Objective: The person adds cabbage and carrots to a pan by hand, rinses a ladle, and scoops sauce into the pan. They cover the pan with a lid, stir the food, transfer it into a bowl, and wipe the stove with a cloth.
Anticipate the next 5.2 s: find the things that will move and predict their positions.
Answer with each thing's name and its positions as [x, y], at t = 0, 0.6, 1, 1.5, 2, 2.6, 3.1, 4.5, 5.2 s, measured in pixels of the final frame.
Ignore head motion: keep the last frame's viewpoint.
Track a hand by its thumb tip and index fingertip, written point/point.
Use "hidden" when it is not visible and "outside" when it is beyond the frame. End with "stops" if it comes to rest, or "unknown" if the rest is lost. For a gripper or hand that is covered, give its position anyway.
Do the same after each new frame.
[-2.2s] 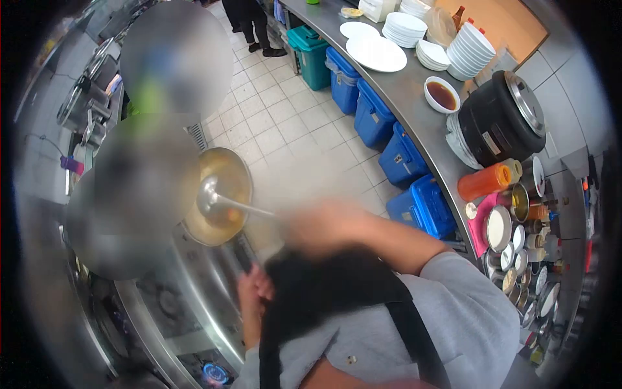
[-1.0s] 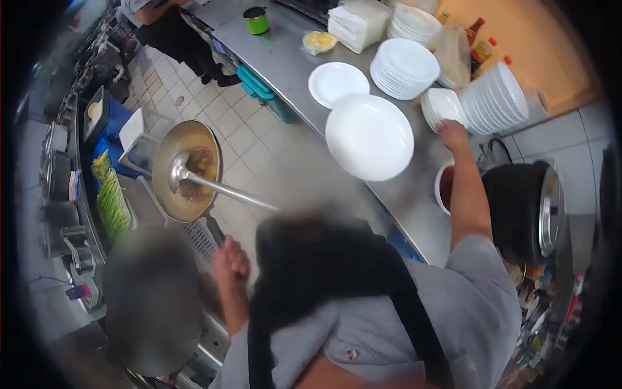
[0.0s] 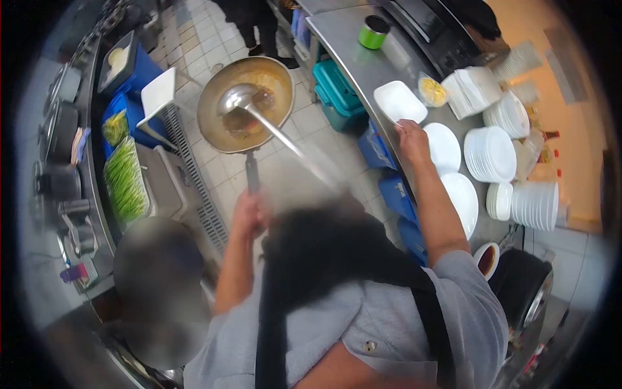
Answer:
metal wok with black handle: [246, 105] [247, 94] [247, 97] [246, 109] [257, 109] [268, 103] [298, 84] [304, 98] [282, 99]
long steel ladle with wooden grip: [282, 137] [296, 109] [294, 122] [285, 131] [290, 145] [326, 140] [445, 136] [384, 135] [348, 123]
left hand: [263, 184]/[262, 190] [281, 173]/[275, 174] [281, 174]/[274, 174] [276, 185]/[270, 185] [284, 185]/[277, 183] [288, 188]/[279, 184] [295, 172]/[289, 175] [297, 185]/[289, 186] [278, 192]/[271, 190]
right hand: [399, 125]/[399, 122] [334, 137]/[328, 115] [318, 152]/[314, 131] [317, 158]/[311, 136] [307, 150]/[302, 149] [368, 162]/[350, 151] [460, 176]/[455, 159] [400, 185]/[401, 158] [378, 172]/[374, 142]

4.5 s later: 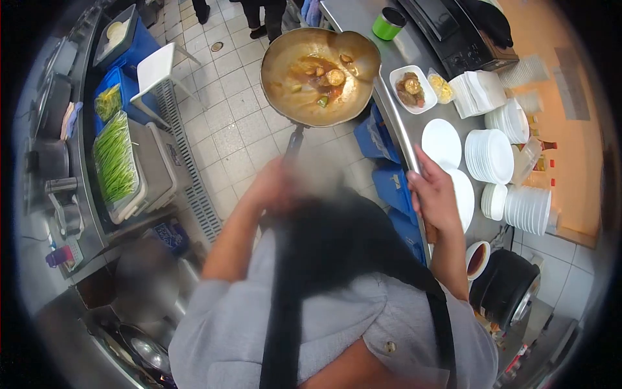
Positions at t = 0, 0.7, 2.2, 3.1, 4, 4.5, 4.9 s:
metal wok with black handle: [318, 78] [294, 77] [300, 84] [300, 79] [318, 69] [311, 71] [302, 66]
long steel ladle with wooden grip: [398, 124] [365, 107] [396, 115] [450, 143] [379, 139] [385, 109] [375, 120]
left hand: [303, 167]/[294, 168] [282, 174]/[274, 171] [289, 172]/[282, 170] [288, 169]/[281, 169] [292, 175]/[282, 172] [281, 178]/[272, 173] [275, 169]/[269, 163]
right hand: [412, 175]/[413, 149] [393, 160]/[390, 130] [437, 163]/[418, 140] [445, 192]/[455, 170] [408, 190]/[408, 160] [403, 168]/[404, 137] [398, 177]/[398, 147]

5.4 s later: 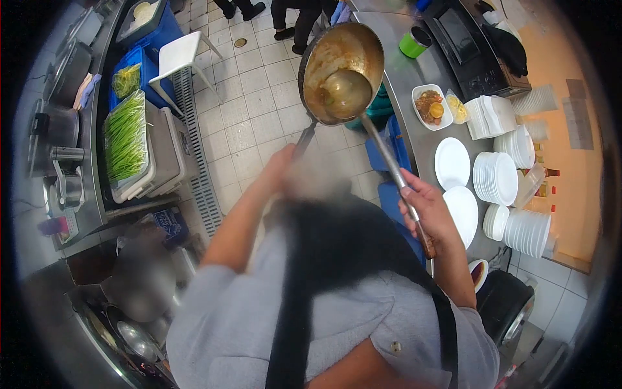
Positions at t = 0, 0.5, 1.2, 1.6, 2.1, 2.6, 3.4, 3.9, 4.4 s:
metal wok with black handle: [340, 73] [333, 67] [304, 89] [287, 102] [293, 160] [282, 217] [248, 374] outside outside
long steel ladle with wooden grip: [383, 150] [394, 139] [467, 154] [479, 162] [475, 166] [464, 181] [279, 365] outside outside
left hand: [304, 162]/[299, 151] [299, 160]/[294, 150] [286, 174]/[279, 173] [285, 190]/[278, 192] [317, 240]/[310, 243] [314, 284]/[309, 285] [314, 368]/[313, 368] [336, 388]/[337, 388] outside
right hand: [406, 187]/[403, 169] [411, 174]/[408, 157] [457, 199]/[469, 178] [466, 211]/[479, 190] [472, 210]/[480, 189] [468, 223]/[468, 200] [270, 373]/[241, 373] outside outside

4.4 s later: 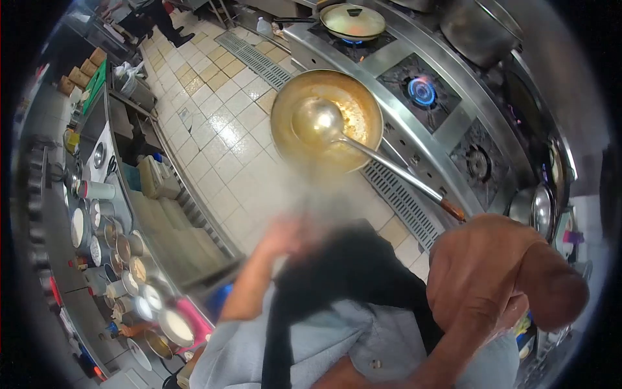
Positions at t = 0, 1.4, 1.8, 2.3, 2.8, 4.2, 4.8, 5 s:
metal wok with black handle: [327, 122] outside outside outside outside outside stops
long steel ladle with wooden grip: [381, 159] outside outside outside outside outside outside outside
left hand: [313, 223]/[308, 219] [223, 18]/[222, 19] outside outside outside outside outside outside
right hand: [439, 351]/outside outside outside outside outside outside outside outside

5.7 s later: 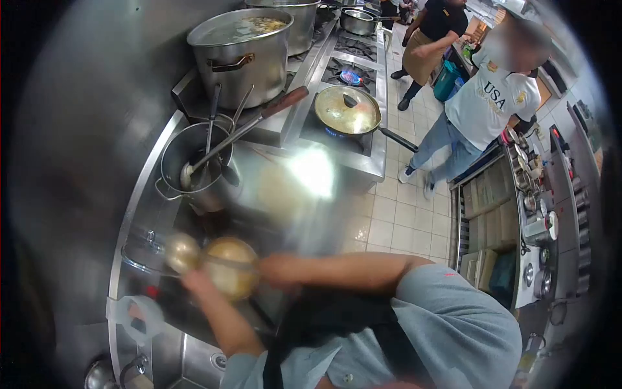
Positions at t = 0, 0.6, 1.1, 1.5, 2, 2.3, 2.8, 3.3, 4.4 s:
long steel ladle with wooden grip: [231, 264] [237, 272] [229, 279] [233, 273] [242, 280] [244, 277] [257, 257] [281, 230] [360, 223]
left hand: [191, 256]/[187, 250] [191, 262]/[178, 258] [165, 252]/[158, 261] [187, 260]/[183, 257] [168, 257]/[180, 252] [176, 262]/[184, 259] [180, 247]/[183, 245] [150, 238]/[153, 232] [260, 288]/[258, 289]
right hand: [268, 278]/[262, 270] [276, 284]/[273, 280] [259, 298]/[245, 285] [271, 290]/[254, 281] [287, 287]/[282, 287] [294, 279]/[286, 281] [296, 270]/[291, 259] [334, 266]/[328, 252] [403, 254]/[395, 243]

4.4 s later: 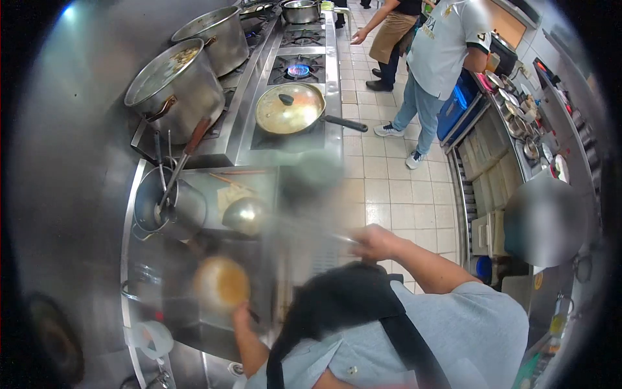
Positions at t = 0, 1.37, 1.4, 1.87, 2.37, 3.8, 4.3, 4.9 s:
metal wok with black handle: [222, 284] [227, 270] [230, 269] [231, 270] [231, 270] [231, 270] hidden hidden
long steel ladle with wooden grip: [301, 228] hidden hidden [452, 152] hidden [419, 109] hidden hidden
pale yellow cloth: [231, 197] [231, 197] [231, 197] [231, 197] [231, 197] [310, 236] [378, 95] [377, 87]
left hand: [246, 298]/[247, 299] [273, 241]/[253, 242] [277, 236]/[255, 234] [361, 200]/[341, 211] [316, 200]/[300, 214] [318, 236]/[308, 246] [371, 90]/[373, 99] [369, 89]/[373, 93]
right hand: [355, 252]/[348, 240] [463, 222]/[466, 226] [464, 221]/[467, 224] [461, 164]/[465, 165] [457, 146]/[460, 147] [427, 115]/[429, 117] [379, 82]/[382, 84] [337, 49]/[336, 50]

